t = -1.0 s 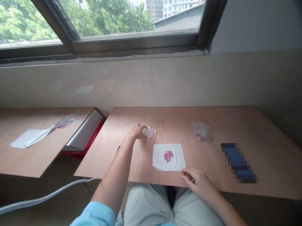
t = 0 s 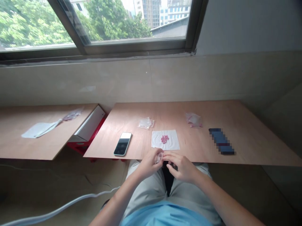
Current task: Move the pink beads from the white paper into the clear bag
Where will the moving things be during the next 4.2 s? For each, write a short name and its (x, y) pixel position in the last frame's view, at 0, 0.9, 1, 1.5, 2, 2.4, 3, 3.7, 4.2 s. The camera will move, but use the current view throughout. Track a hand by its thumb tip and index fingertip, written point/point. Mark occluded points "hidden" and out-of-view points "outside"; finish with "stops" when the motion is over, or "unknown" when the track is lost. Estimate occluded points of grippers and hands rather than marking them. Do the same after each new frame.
small clear zip bag: (159, 158) (159, 162) (159, 160) (159, 158) (159, 155) (157, 141) (156, 142) stops
left hand: (161, 161)/(164, 154) (159, 164)/(162, 159) (160, 164)/(161, 159) (163, 171)/(171, 166) (156, 157)/(160, 153) (161, 142)/(159, 137) (160, 142)/(159, 141) stops
right hand: (170, 167)/(161, 161) (164, 165)/(157, 161) (165, 165)/(159, 163) (166, 179)/(161, 174) (165, 169)/(156, 160) (171, 139)/(169, 137) (169, 139)/(168, 137) (169, 131)/(168, 133) (167, 143)/(165, 141)

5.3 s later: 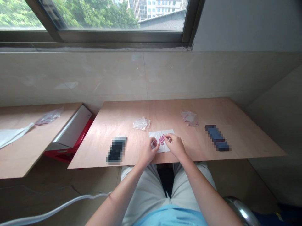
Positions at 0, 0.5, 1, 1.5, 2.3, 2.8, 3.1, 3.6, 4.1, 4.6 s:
right hand: (166, 139)/(164, 139) (168, 134)/(165, 136) (165, 145)/(164, 144) (164, 142)/(163, 141) (164, 138)/(162, 138) (165, 138)/(164, 139) (165, 137)/(163, 138) (170, 134)/(166, 131) unknown

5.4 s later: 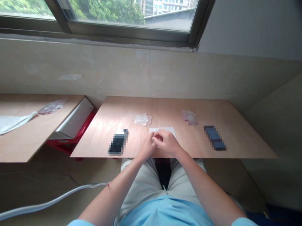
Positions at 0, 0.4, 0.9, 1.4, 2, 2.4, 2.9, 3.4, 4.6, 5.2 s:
small clear zip bag: (154, 139) (157, 138) (166, 151) (161, 155) (164, 159) (168, 154) (168, 154) (168, 152) (164, 154) (183, 116)
left hand: (159, 140)/(159, 138) (165, 138)/(165, 136) (169, 138)/(175, 136) (161, 141)/(169, 142) (170, 154)/(174, 143) (169, 150)/(169, 150) (170, 152)/(168, 154) (169, 150)/(168, 152) (163, 147)/(164, 145) (151, 136)/(151, 134)
right hand: (156, 137)/(156, 139) (171, 134)/(170, 136) (169, 156)/(165, 157) (165, 162)/(161, 165) (171, 153)/(166, 154) (173, 150)/(170, 151) (173, 151)/(172, 152) (174, 149)/(172, 150) (170, 150)/(168, 150) (193, 128)/(192, 127)

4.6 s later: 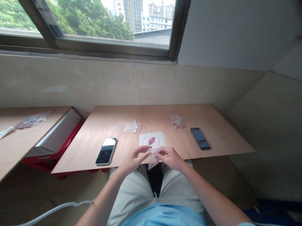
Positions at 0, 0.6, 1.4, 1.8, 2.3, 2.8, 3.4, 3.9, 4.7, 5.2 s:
small clear zip bag: (153, 159) (170, 121) (170, 121) (170, 121) (170, 121) (170, 121) (170, 121) (170, 121) hidden hidden
small clear zip bag: hidden hidden hidden (132, 123) (134, 121) (159, 154) (153, 157) (151, 158) (148, 159) (145, 149)
left hand: (150, 152)/(151, 149) (139, 142)/(140, 141) (137, 127)/(133, 120) (135, 126)/(132, 119) (136, 123)/(134, 118) (160, 157)/(161, 145) (153, 160)/(154, 154) (153, 172)/(160, 165) (148, 160)/(148, 157) (145, 150)/(146, 148)
right hand: (156, 154)/(155, 154) (179, 131)/(179, 131) (166, 151)/(163, 149) (167, 149)/(165, 148) (168, 149)/(165, 148) (163, 155)/(162, 152) (155, 162)/(153, 160) (156, 179)/(154, 176) (154, 169)/(145, 162) (160, 146)/(155, 144)

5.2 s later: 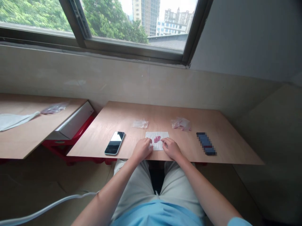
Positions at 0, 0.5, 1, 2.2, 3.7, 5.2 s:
small clear zip bag: (151, 145) (150, 141) (148, 140) stops
left hand: (151, 146)/(152, 144) (152, 142)/(151, 141) (153, 140)/(151, 140) (152, 140)/(151, 140) stops
right hand: (165, 144)/(161, 141) (161, 140)/(160, 139) (161, 132)/(160, 134) (161, 138)/(160, 138) (159, 133)/(158, 136) (163, 130)/(162, 132)

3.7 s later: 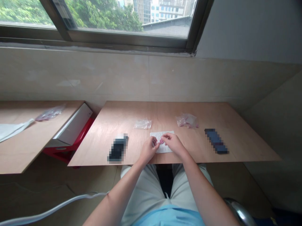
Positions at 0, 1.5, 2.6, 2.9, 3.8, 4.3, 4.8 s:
small clear zip bag: (154, 143) (153, 142) (153, 142) (153, 142) (156, 141) (164, 148) (153, 143)
left hand: (159, 143)/(157, 143) (157, 142)/(156, 142) (157, 143)/(156, 142) (157, 143)/(156, 142) (153, 129)/(162, 127) (163, 136)/(172, 135) (158, 142)/(155, 143)
right hand: (165, 136)/(164, 138) (170, 132)/(168, 133) (167, 139)/(166, 138) (170, 132)/(168, 134) (173, 147)/(171, 149) (175, 149)/(166, 156) (171, 144)/(170, 143)

